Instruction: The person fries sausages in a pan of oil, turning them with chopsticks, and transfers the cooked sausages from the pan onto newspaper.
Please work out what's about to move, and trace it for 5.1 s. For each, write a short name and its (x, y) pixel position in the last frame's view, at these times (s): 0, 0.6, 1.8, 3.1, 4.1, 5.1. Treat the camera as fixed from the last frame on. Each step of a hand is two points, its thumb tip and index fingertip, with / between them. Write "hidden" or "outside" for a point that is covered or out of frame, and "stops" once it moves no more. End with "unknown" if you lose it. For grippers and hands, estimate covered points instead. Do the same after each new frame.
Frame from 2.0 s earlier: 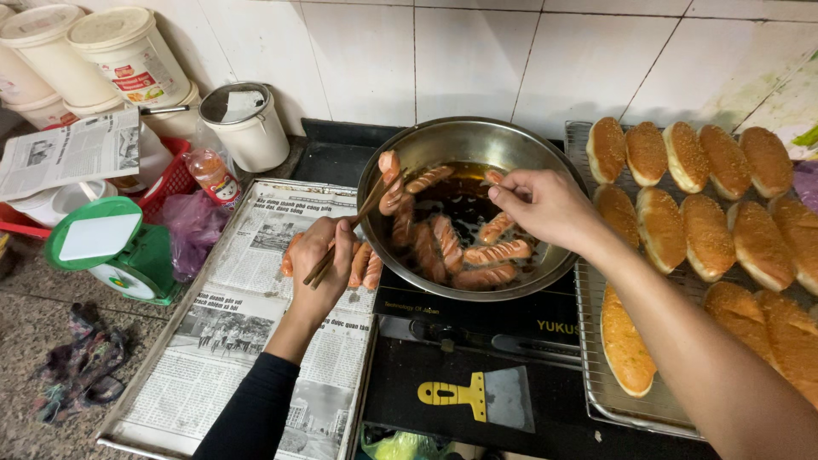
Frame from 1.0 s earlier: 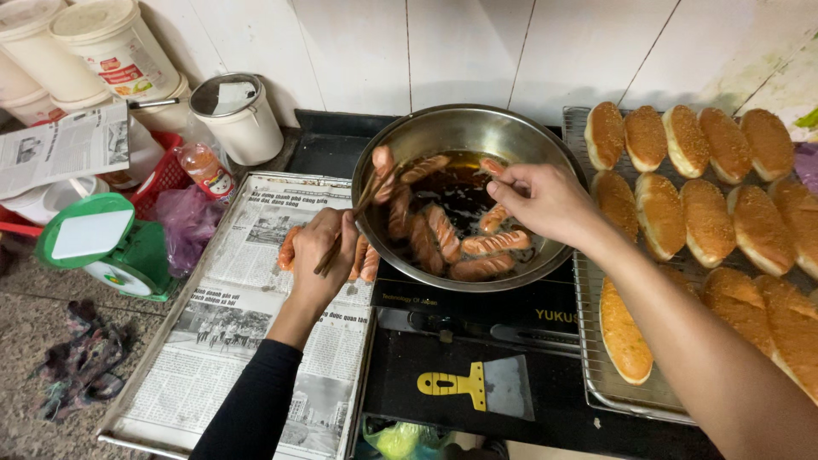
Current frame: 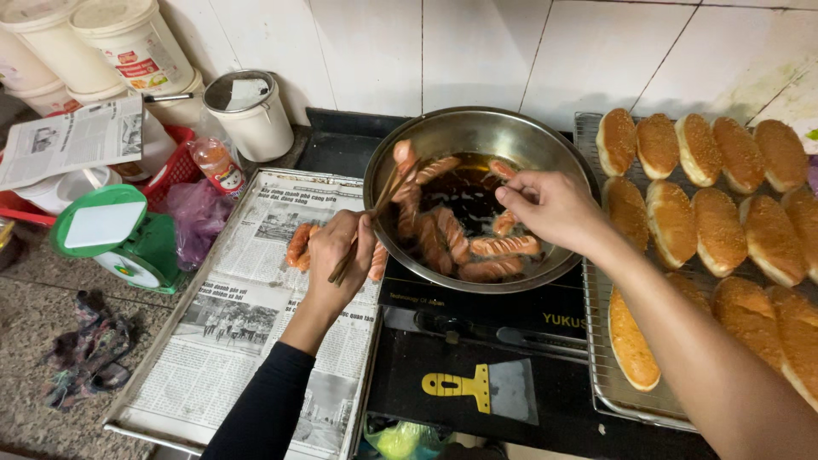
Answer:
wooden chopsticks: (371, 217) (256, 198) (241, 241) (532, 175) (473, 174) (368, 220)
scored sausage: (404, 170) (300, 153) (274, 242) stops
scored sausage: (505, 222) (505, 222) (505, 222) (525, 207) (508, 161) (401, 161)
left hand: (367, 215)/(368, 221) (245, 199)/(250, 211) (241, 229)/(241, 239) (553, 170)/(519, 173) (487, 170)/(479, 171) (371, 224)/(372, 214)
right hand: (499, 197)/(506, 201) (436, 177)/(442, 181) (314, 350)/(318, 324) (639, 189)/(625, 187) (605, 179)/(593, 181) (506, 179)/(502, 182)

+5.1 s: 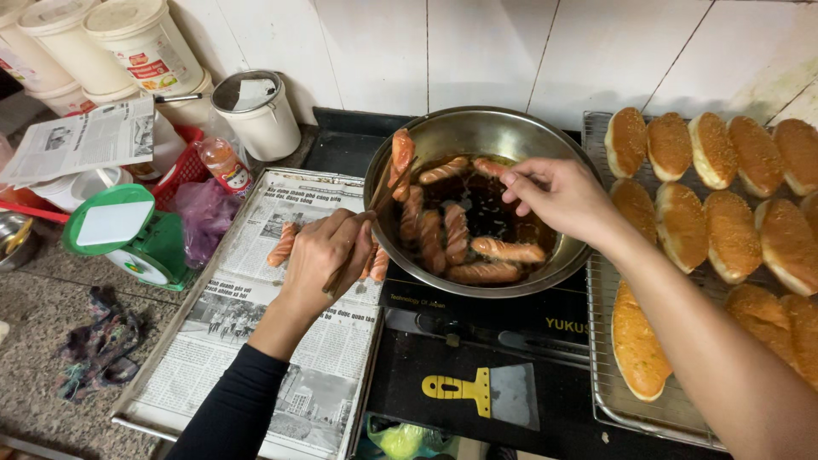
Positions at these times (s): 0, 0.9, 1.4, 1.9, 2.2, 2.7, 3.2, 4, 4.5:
wooden chopsticks: (366, 224) (369, 221) (377, 220) (378, 221) (377, 220) (374, 223) (383, 215) (203, 232) (243, 223)
scored sausage: (400, 164) (397, 170) (408, 170) (406, 173) (404, 172) (394, 172) (409, 165) (235, 231) (272, 240)
left hand: (369, 227)/(370, 217) (368, 226)/(367, 224) (377, 226)/(376, 219) (381, 229)/(378, 224) (379, 231)/(377, 224) (383, 232)/(378, 224) (380, 234)/(378, 224) (209, 223)/(198, 236) (246, 211)/(246, 220)
right hand: (507, 182)/(504, 185) (501, 186)/(501, 187) (499, 185)/(498, 184) (503, 186)/(502, 186) (503, 186)/(502, 185) (499, 188)/(499, 189) (497, 188)/(498, 187) (295, 279)/(298, 280) (299, 257)/(303, 257)

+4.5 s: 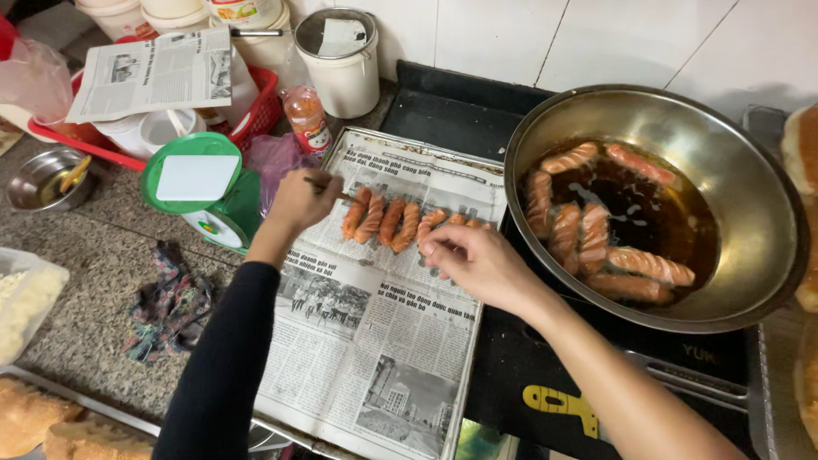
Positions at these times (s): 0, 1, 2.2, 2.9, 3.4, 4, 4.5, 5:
wooden chopsticks: (335, 193) (615, 212) (711, 208) (585, 216) (544, 239) (539, 234) stops
scored sausage: (649, 266) (649, 266) (712, 229) (619, 164) (587, 170) (574, 174) (567, 174) (575, 176)
left hand: (340, 181)/(337, 190) (641, 206)/(634, 211) (732, 215)/(715, 219) (582, 221)/(554, 234) (552, 237)/(543, 236) (541, 240)/(531, 241) (533, 238)/(521, 242) (543, 239)/(531, 239)
right hand: (428, 250)/(423, 248) (780, 202)/(747, 195) outside (762, 200)/(734, 200) (735, 200)/(711, 201) (720, 200)/(695, 199) stops

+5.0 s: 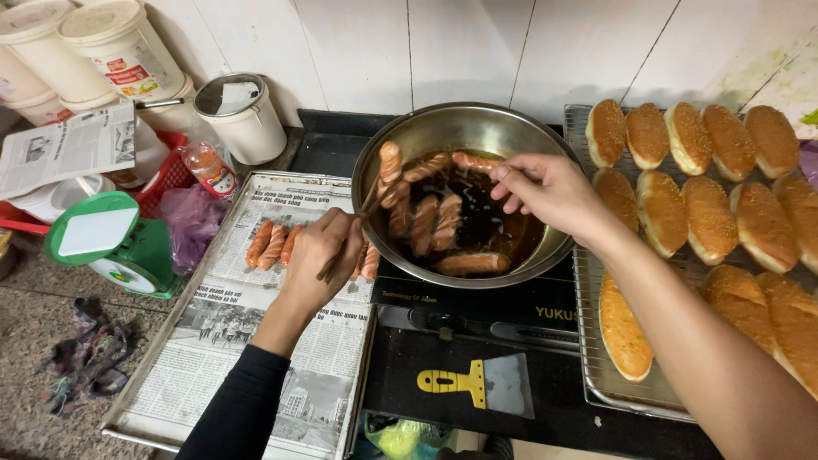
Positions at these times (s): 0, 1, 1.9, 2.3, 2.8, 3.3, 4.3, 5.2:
wooden chopsticks: (359, 220) (364, 216) (363, 215) (279, 209) (197, 230) (217, 223) (219, 160) (435, 152)
scored sausage: (390, 174) (397, 160) (394, 161) (316, 138) (217, 235) (239, 237) stops
left hand: (361, 226)/(354, 228) (363, 221)/(360, 220) (361, 224)/(359, 220) (281, 206)/(273, 223) (204, 225)/(193, 236) (215, 207)/(212, 219) (234, 142)/(233, 156) (458, 160)/(443, 179)
right hand: (500, 175)/(493, 179) (498, 175)/(489, 177) (490, 176)/(482, 177) (449, 168)/(440, 173) (298, 249)/(296, 248) (298, 228)/(300, 231) (465, 173)/(459, 173) (567, 186)/(554, 183)

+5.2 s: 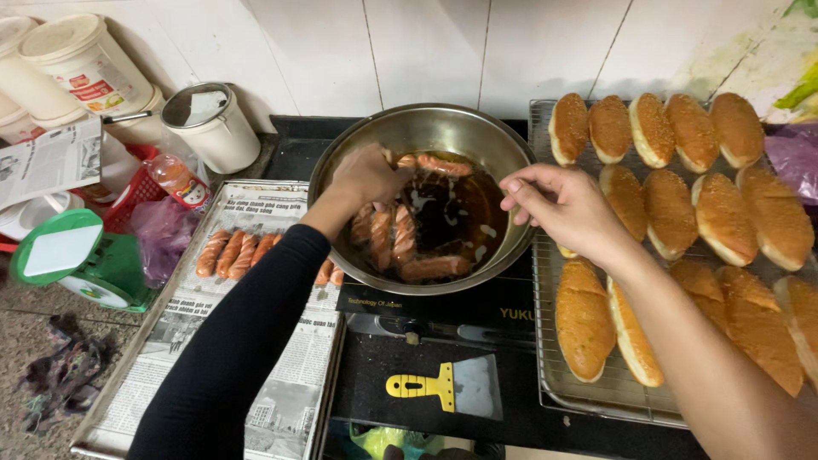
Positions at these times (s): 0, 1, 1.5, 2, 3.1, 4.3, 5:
wooden chopsticks: (387, 160) (288, 208) (285, 218) (288, 215) (308, 223) (304, 227) (171, 284)
scored sausage: (404, 234) (340, 168) (335, 172) (333, 171) (341, 177) (338, 177) (248, 235)
left hand: (411, 167)/(398, 187) (287, 199)/(288, 206) (285, 210)/(286, 216) (286, 209)/(284, 219) (312, 220)/(305, 231) (309, 226)/(306, 231) (167, 269)/(180, 279)
right hand: (513, 190)/(504, 187) (447, 182)/(443, 184) (435, 187)/(434, 187) (433, 187)/(433, 189) (444, 189)/(442, 188) (440, 192)/(440, 194) (393, 189)/(388, 192)

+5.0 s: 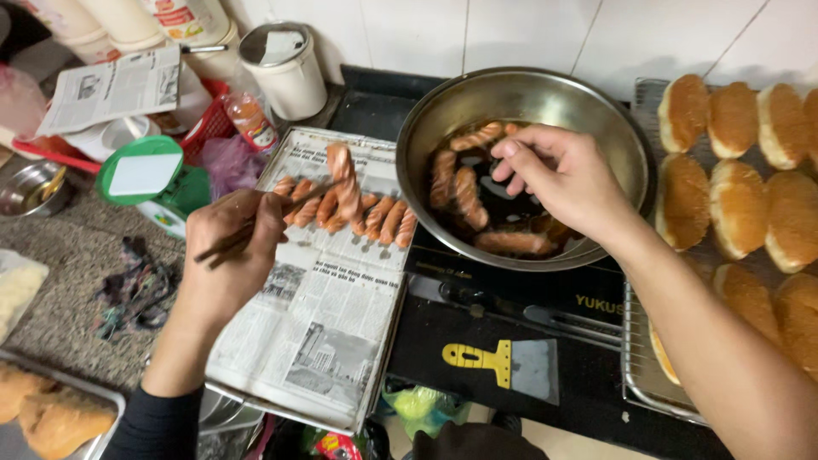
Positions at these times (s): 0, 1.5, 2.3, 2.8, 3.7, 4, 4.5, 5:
wooden chopsticks: (275, 217) (369, 148) (460, 152) (460, 166) (415, 192) stops
scored sausage: (344, 180) (389, 272) stops
scored sausage: (469, 198) (469, 198) (479, 196) (501, 136) (446, 146) stops
left hand: (275, 202)/(281, 214) (386, 118)/(377, 157) (465, 137)/(455, 160) (464, 163)/(453, 170) (417, 204)/(412, 198) (414, 202)/(411, 195) stops
right hand: (508, 152)/(496, 154) (549, 164)/(539, 162) (618, 175)/(602, 171) (591, 166)/(576, 164) (537, 167)/(539, 172) (539, 167)/(540, 169) (538, 164)/(540, 167) (545, 162)/(546, 166)

